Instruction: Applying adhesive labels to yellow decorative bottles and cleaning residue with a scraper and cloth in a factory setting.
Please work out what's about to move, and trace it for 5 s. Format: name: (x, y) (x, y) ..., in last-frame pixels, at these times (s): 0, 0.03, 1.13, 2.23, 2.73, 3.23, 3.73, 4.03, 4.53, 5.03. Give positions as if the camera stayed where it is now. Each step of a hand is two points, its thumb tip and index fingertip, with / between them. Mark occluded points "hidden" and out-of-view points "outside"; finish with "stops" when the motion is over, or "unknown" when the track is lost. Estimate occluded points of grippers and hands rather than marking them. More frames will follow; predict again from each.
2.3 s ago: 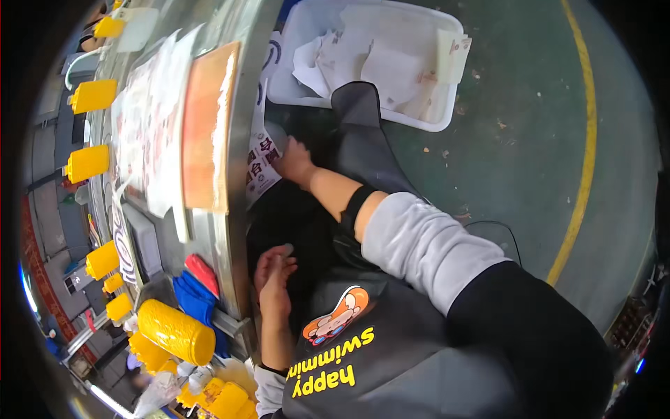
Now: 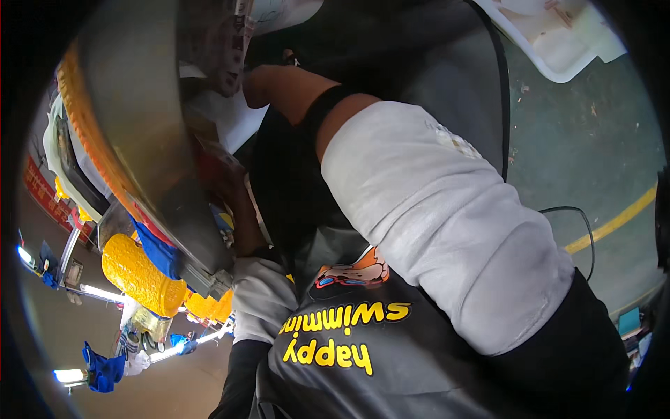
brown-striped decal sheets: hidden hidden hidden (426, 151) (445, 163) (458, 169) (474, 175) (493, 173) (465, 126) (466, 135)
white sheets with red characters: (222, 52) (221, 54) (235, 32) stops
left hand: (252, 209)/(250, 209) (253, 212)/(251, 212) (231, 209)/(226, 203) (318, 183)/(376, 156) (368, 292)/(405, 194) (414, 304)/(439, 223) (445, 320)/(474, 232) (453, 285)/(471, 262) (361, 173)/(368, 171) (256, 165)/(246, 153)
right hand: (252, 98)/(246, 94) (251, 98)/(245, 95) (239, 117)/(240, 113) (493, 125)/(470, 112) (492, 117)/(467, 114) (495, 138)/(465, 123) (509, 145)/(467, 126) (516, 132)/(484, 115) (518, 126)/(498, 104) (515, 134)/(497, 112)

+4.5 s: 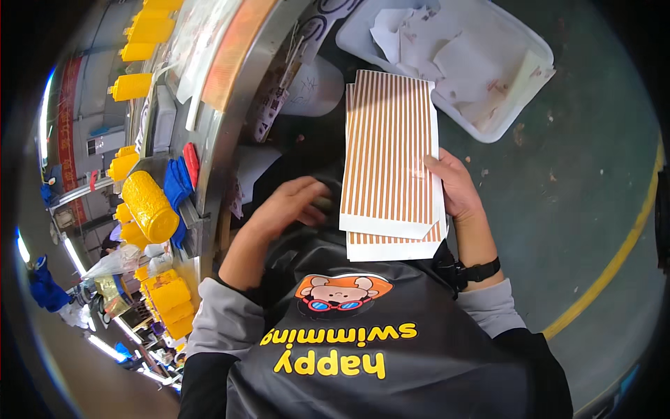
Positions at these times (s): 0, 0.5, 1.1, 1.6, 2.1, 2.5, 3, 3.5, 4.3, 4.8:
brown-striped decal sheets: (392, 162) (392, 167) (390, 157) (397, 148) (394, 150) (392, 147) (389, 147) (387, 142) (393, 114) (372, 95)
left hand: (321, 185)/(328, 194) (255, 206)/(251, 196) (253, 206)/(242, 199) (235, 192)/(234, 188) (243, 210)/(238, 202) (239, 201)/(228, 199) (232, 183)/(225, 188) (242, 181)/(227, 183) (337, 158)/(338, 136) (326, 143)/(329, 120)
right hand: (428, 156)/(416, 148) (427, 162)/(416, 153) (429, 155)/(418, 146) (436, 157)/(426, 148) (434, 158)/(427, 149) (432, 149)/(424, 142) (434, 149)/(425, 142) (432, 143)/(422, 133) (430, 158)/(435, 114) (421, 130)/(415, 106)

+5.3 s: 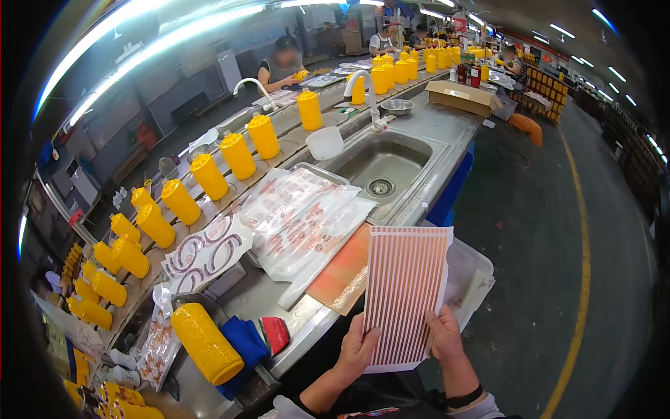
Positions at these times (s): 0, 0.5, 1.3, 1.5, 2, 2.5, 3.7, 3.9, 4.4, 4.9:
brown-striped decal sheets: (404, 296) (424, 250) (439, 183) (432, 163) (411, 163) (378, 179) stops
white sheets with red characters: (365, 297) (365, 297) (365, 297) (365, 297) (365, 297) (365, 297) (365, 297) (365, 297) (365, 297) (332, 292)
left hand: (375, 331)/(374, 314) (363, 323)/(366, 309) (361, 363)/(366, 356) (355, 373)/(359, 367) (330, 385)/(331, 379) (332, 371)/(333, 366) (280, 418)/(285, 405) (327, 400)/(331, 392) (308, 331)/(305, 324) (301, 319)/(291, 305)
right hand: (429, 314)/(423, 302) (443, 285)/(444, 267) (465, 192)/(467, 179) (448, 163)/(453, 154) (421, 153)/(424, 151) (389, 164)/(401, 170) (276, 309)/(266, 289) (362, 276)/(361, 265) (376, 358)/(376, 351) (383, 352)/(381, 347)

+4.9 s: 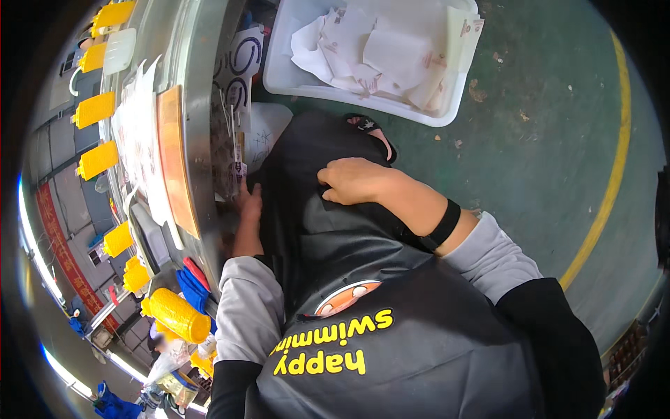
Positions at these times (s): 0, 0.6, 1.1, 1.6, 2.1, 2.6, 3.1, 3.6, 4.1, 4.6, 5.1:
red scraper: (196, 272) (196, 272) (196, 272) (196, 272) (196, 272) (200, 260) (132, 249) hidden hidden hidden (121, 118)
translucent white cover paper: (130, 139) (130, 139) (130, 139) (130, 139) (130, 139) (130, 139) (130, 139) (130, 139) (136, 157) (137, 153) (121, 141)
white sheets with red characters: (237, 157) (233, 153) (234, 139) hidden hidden hidden hidden hidden hidden hidden hidden
left hand: (257, 183)/(242, 175) (253, 169)/(241, 166) (246, 153)/(226, 157) (286, 179)/(269, 165) (228, 366)/(219, 352) (209, 313)/(183, 319) (215, 316)/(194, 313) (212, 321)/(194, 318) stops
right hand: (328, 198)/(329, 186) (331, 194)/(335, 183) (337, 189)/(342, 178) (304, 201)/(308, 188) (185, 262)/(179, 251) (218, 263)/(188, 251) (125, 233)/(122, 235) (145, 142)/(148, 140) (139, 165)/(141, 160) (158, 156)/(159, 147) (117, 130)/(122, 118)

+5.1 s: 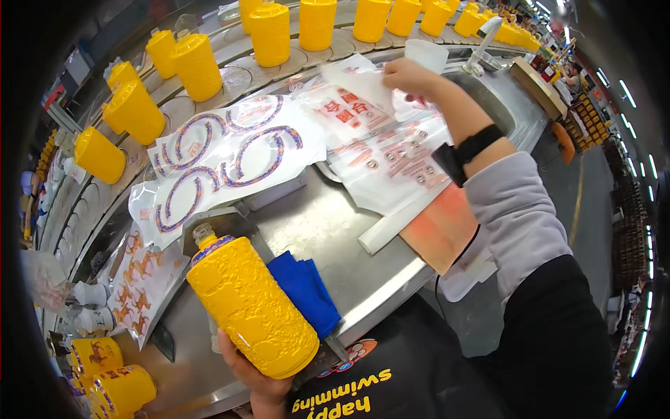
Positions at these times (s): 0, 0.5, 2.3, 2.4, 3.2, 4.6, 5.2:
translucent white cover paper: (363, 82) (395, 79) hidden hidden hidden hidden hidden
small red-character decal: hidden (390, 94) (406, 91) (403, 91) (408, 99) (187, 348) (194, 344)
left hand: (299, 351)/(220, 323) (295, 353)/(217, 326) (264, 359)/(207, 334) (265, 359)/(207, 334) (252, 399)/(202, 330) (186, 352)/(184, 338) (195, 348)/(191, 335)
right hand: (388, 83)/(392, 85) (405, 101)/(414, 95) (423, 93)/(428, 93) (421, 94)/(428, 94) (424, 97)/(425, 95) (418, 90)/(421, 89) (415, 107)/(420, 105)

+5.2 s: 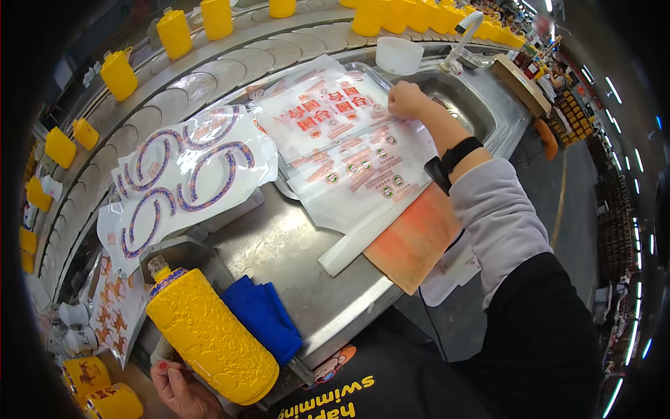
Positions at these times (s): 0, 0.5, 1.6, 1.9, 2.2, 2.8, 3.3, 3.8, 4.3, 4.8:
small red-character decal: (169, 367) (170, 366) (171, 362) (172, 360) (172, 361) (172, 363) (168, 361) (168, 368) (169, 377) (171, 390)
scrap of decal film: hidden hidden (358, 75) (355, 69) (310, 83) (389, 74) (396, 89) (452, 97) hidden hidden
left hand: (169, 372)/(164, 360) (169, 370)/(166, 359) (172, 361)/(174, 353) (170, 359)/(176, 353) (173, 361)/(178, 355) (171, 364)/(172, 358) (168, 359)/(169, 353) (160, 353)/(162, 342) (172, 352)/(148, 331) (165, 397)/(158, 384)
right hand: (385, 110)/(391, 107) (353, 118)/(359, 114) (365, 80)/(362, 76) (361, 75)/(361, 73) (322, 89)/(314, 83) (394, 81)/(392, 77) (394, 96)/(399, 94) (458, 103)/(452, 101) (470, 251)/(472, 244) (451, 191)/(442, 183)

